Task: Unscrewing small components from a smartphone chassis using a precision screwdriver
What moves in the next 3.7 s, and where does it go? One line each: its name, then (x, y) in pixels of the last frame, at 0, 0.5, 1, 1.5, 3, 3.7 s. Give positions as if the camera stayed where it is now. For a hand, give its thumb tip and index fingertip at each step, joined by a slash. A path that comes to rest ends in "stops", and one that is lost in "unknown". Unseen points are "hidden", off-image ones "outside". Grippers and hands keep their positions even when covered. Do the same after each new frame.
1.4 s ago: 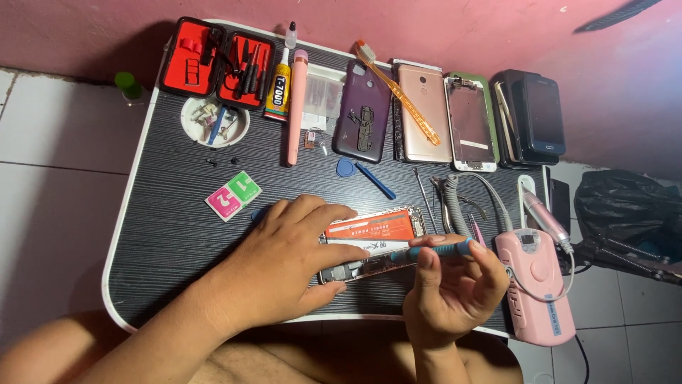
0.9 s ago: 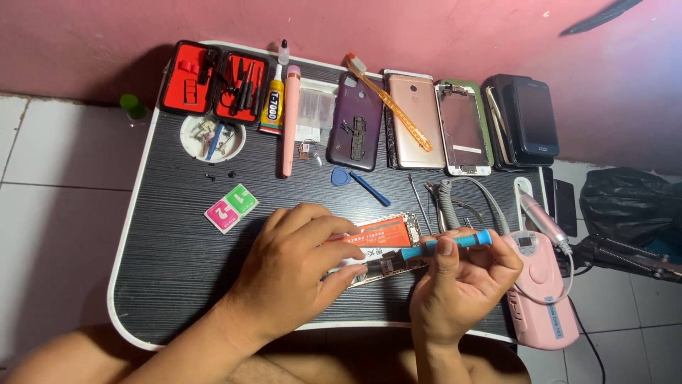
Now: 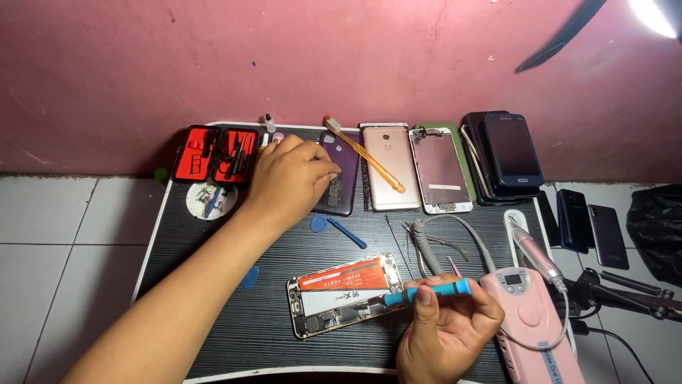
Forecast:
blue precision screwdriver: (418, 294) (432, 291) (418, 297) hidden (413, 317) (413, 317)
dark blue plastic pry tool: (346, 233) (346, 233) (346, 233) (349, 237) (352, 329) (374, 330)
left hand: (333, 175)/(339, 171) (350, 319)/(339, 263) (320, 341)/(311, 307) (314, 340)/(303, 323) (309, 333)/(295, 314) (311, 333)/(295, 317)
right hand: (426, 290)/(471, 290) (422, 296)/(438, 274) (412, 300)/(424, 281) (367, 257)/(366, 246) (341, 342)/(337, 332) (354, 334)/(353, 327)

